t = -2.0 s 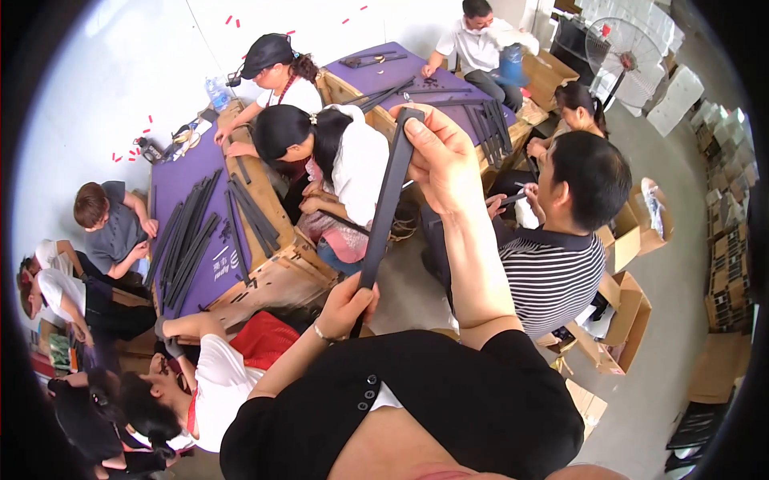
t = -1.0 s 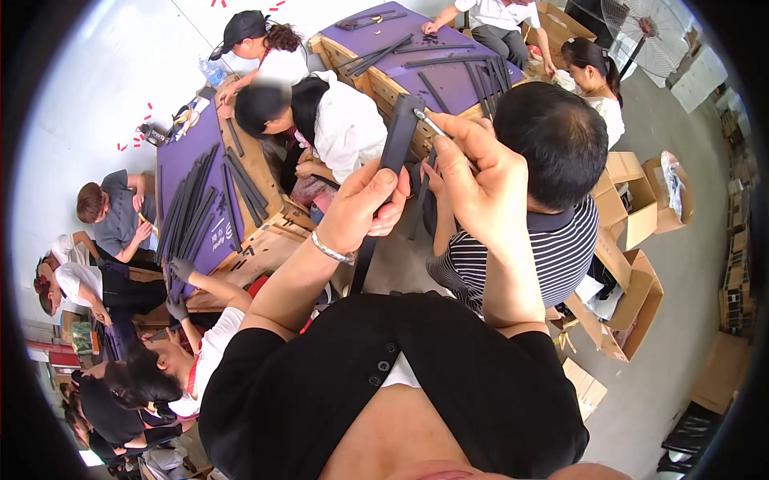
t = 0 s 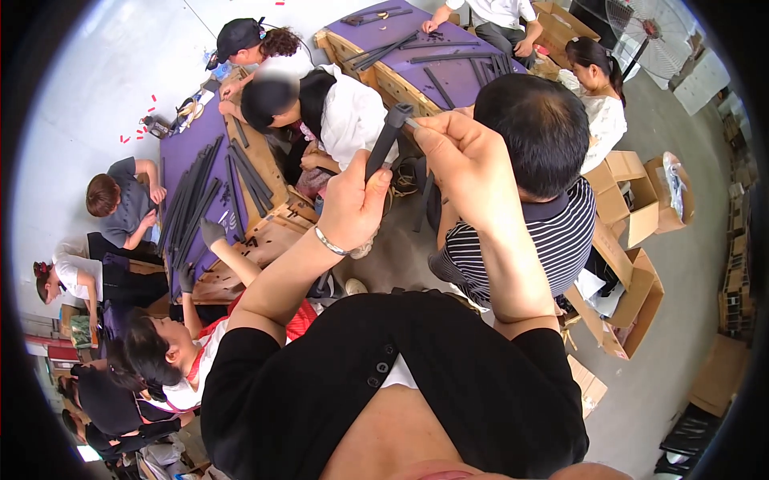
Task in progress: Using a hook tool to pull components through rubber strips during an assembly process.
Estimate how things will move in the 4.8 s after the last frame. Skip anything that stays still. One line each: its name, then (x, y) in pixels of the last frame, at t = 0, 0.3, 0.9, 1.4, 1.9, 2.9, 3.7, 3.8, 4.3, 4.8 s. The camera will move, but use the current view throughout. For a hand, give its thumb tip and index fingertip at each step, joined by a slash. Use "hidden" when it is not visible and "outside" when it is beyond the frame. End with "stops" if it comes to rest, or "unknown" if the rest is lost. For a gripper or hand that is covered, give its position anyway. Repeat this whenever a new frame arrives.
metal hook tool: (416, 126) (412, 136) (395, 146) (376, 135) (395, 179) hidden (476, 143) (470, 143) (468, 132) (435, 153)
black rubber strip: (376, 162) (364, 161) (347, 165) (339, 164) (277, 169) (355, 159) (400, 204) (405, 206) (398, 200) (391, 198)
left hand: (389, 171)/(377, 169) (375, 170)/(364, 169) (359, 169)/(350, 167) (352, 170)/(343, 171) (263, 129)/(278, 137) (251, 159)/(275, 169) (417, 213)/(417, 206) (421, 216)/(418, 212) (414, 208)/(417, 200) (404, 207)/(400, 198)
right hand: (426, 128)/(416, 131) (419, 137)/(398, 142) (408, 133)/(378, 146) (383, 150)/(371, 134) (396, 187)/(381, 194) (466, 158)/(454, 170) (457, 151)/(457, 138) (443, 151)/(444, 145) (460, 147)/(451, 139) (435, 167)/(439, 155)

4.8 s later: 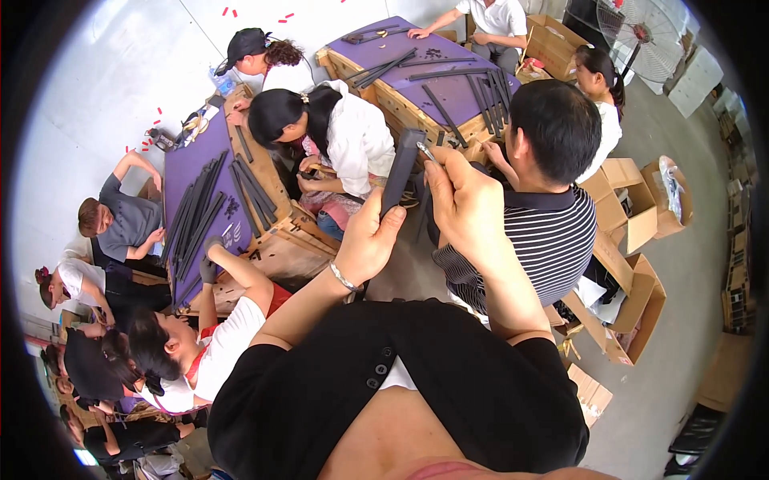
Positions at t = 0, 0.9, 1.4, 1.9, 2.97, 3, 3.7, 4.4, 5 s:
metal hook tool: (429, 155) (423, 148) (405, 230) (391, 226) (233, 138) (226, 138) (247, 185) (254, 183) (252, 188)
black rubber strip: (389, 202) (378, 186) (350, 174) (337, 177) (237, 223) (232, 222) (249, 214) (254, 206) (254, 206)
left hand: (401, 209)/(398, 201) (383, 197)/(371, 196) (355, 180)/(343, 177) (345, 184)/(334, 185) (251, 195)/(258, 195) (245, 195)/(252, 194) (246, 202)/(250, 206) (253, 197)/(251, 201) (210, 208)/(211, 208)
right hand: (429, 167)/(433, 156) (432, 160)/(433, 156) (405, 142)/(390, 149) (379, 155)/(371, 154) (231, 147)/(235, 151) (224, 147)/(228, 152) (247, 185)/(248, 190) stops

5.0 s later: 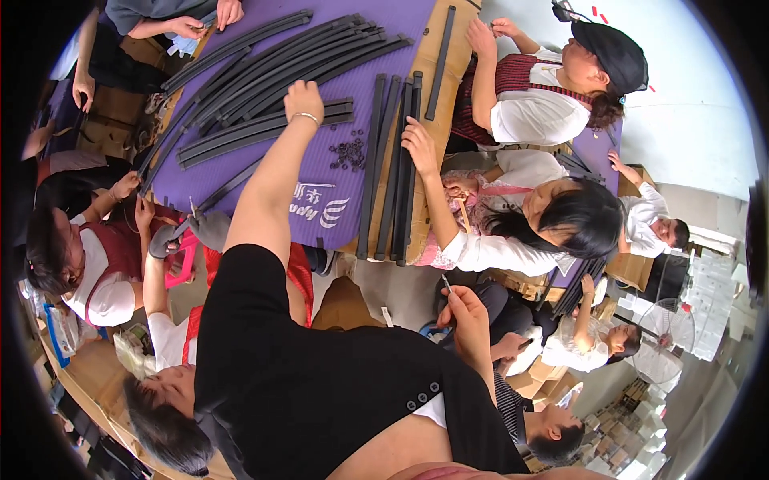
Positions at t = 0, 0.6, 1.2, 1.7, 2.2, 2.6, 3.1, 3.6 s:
metal hook tool: (447, 286) (450, 291) (445, 288) (441, 285) (439, 290) (439, 295) (432, 294) (430, 289)
black rubber strip: (370, 166) (370, 166) (370, 166) (365, 163) (373, 161) (363, 162) (336, 152) (335, 149)
black rubber strip: (381, 158) (381, 158) (381, 158) (381, 158) (382, 164) (373, 165) (344, 156) (361, 147)
left hand: (311, 92)/(310, 88) (288, 89)/(284, 86) (373, 173)/(356, 163) (369, 196)/(351, 188) (377, 194)/(361, 181) (365, 183)/(350, 172) (333, 167)/(322, 149) (310, 87)/(309, 78)

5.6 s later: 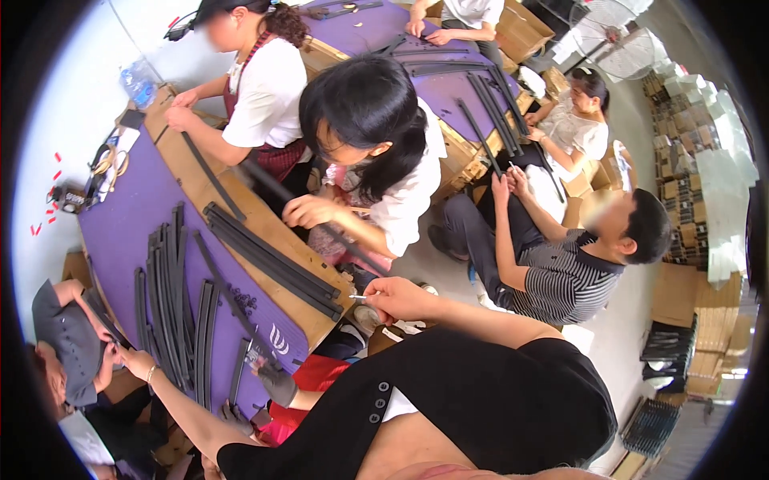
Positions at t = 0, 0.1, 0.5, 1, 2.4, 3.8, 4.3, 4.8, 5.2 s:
metal hook tool: (361, 298) (356, 306) (401, 292) (392, 304) (254, 367) (252, 342) (268, 345) (411, 332) (521, 403)
black rubber strip: (111, 326) (124, 373) (135, 415) (142, 413) (168, 368) (179, 390) (319, 391) (402, 385) (454, 406)
left hand: (127, 348)/(118, 343) (127, 373)/(110, 371) (121, 418)/(113, 420) (127, 421)/(122, 421) (117, 363)/(116, 362) (135, 365)/(138, 359) (317, 384)/(327, 375) (403, 381)/(395, 369) (448, 429)/(451, 384)
right hand: (366, 298)/(369, 303) (365, 307)/(368, 312) (410, 291)/(406, 296) (398, 307)/(396, 308) (232, 348)/(239, 356) (245, 328)/(252, 347) (266, 376)/(253, 365) (420, 344)/(405, 347) (532, 387)/(531, 388)

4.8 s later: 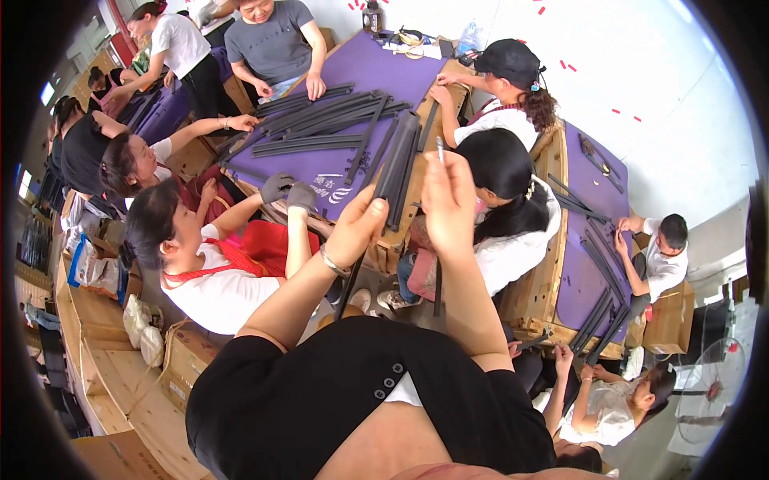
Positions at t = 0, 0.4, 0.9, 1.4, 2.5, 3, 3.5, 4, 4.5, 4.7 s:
metal hook tool: (441, 152) (447, 148) (456, 146) (444, 152) (449, 246) (484, 255) (523, 264) (567, 275) (552, 265) (554, 265)
black rubber strip: (376, 210) (386, 211) (390, 205) (391, 197) (389, 159) (413, 199) (461, 270) (483, 262) (475, 262) (475, 260)
left hand: (385, 199)/(385, 207) (374, 196)/(401, 212) (385, 197)/(411, 205) (393, 207)/(399, 204) (356, 105)/(390, 116) (372, 124)/(387, 141) (449, 283)/(451, 267) (482, 271)/(469, 272) (473, 273)/(466, 269) (474, 272)/(468, 268)
right hand: (435, 160)/(427, 161) (455, 163)/(459, 148) (463, 160)/(466, 149) (445, 166)/(450, 155) (445, 249)/(441, 254) (453, 277)/(455, 281) (508, 292)/(512, 286) (556, 290)/(569, 274) (549, 275)/(558, 264) (551, 276)/(560, 264)

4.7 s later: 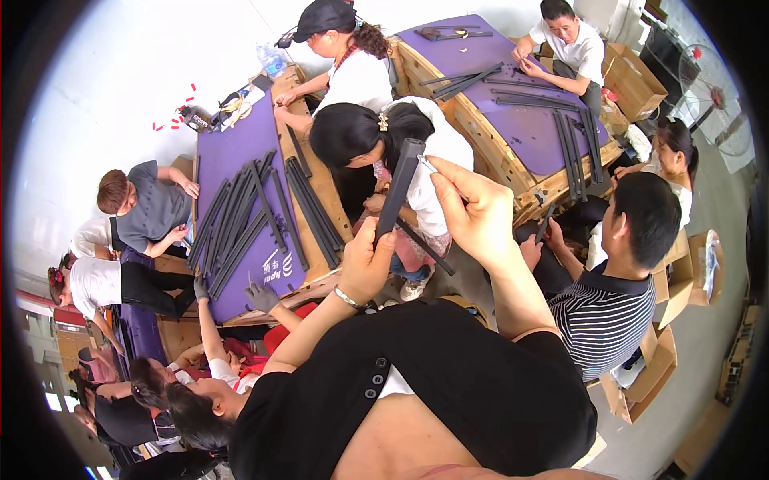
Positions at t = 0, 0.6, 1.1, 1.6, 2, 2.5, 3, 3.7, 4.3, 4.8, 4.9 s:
metal hook tool: (429, 166) (421, 164) (421, 160) (378, 174) (341, 226) (373, 251) (388, 262) (246, 185) (249, 189) (257, 198) (273, 203)
black rubber strip: (386, 223) (383, 224) (392, 225) (355, 231) (246, 239) (271, 230) (293, 213) (272, 224) (270, 232) (279, 234) (276, 230)
left hand: (392, 233)/(389, 233) (391, 234)/(386, 228) (397, 236)/(394, 225) (360, 237)/(352, 234) (246, 232)/(248, 237) (257, 204)/(261, 208) (283, 186)/(288, 191) (274, 223)/(280, 224) (274, 233)/(273, 231) (282, 234)/(280, 232) (276, 230)/(276, 229)
right hand: (437, 176)/(435, 159) (432, 177)/(429, 158) (425, 165)/(425, 158) (384, 175)/(382, 168) (345, 227)/(342, 234) (369, 258)/(371, 263) (386, 266)/(387, 270) (249, 190)/(249, 181) (253, 199)/(253, 191) (260, 201)/(262, 193) (272, 208)/(276, 203)

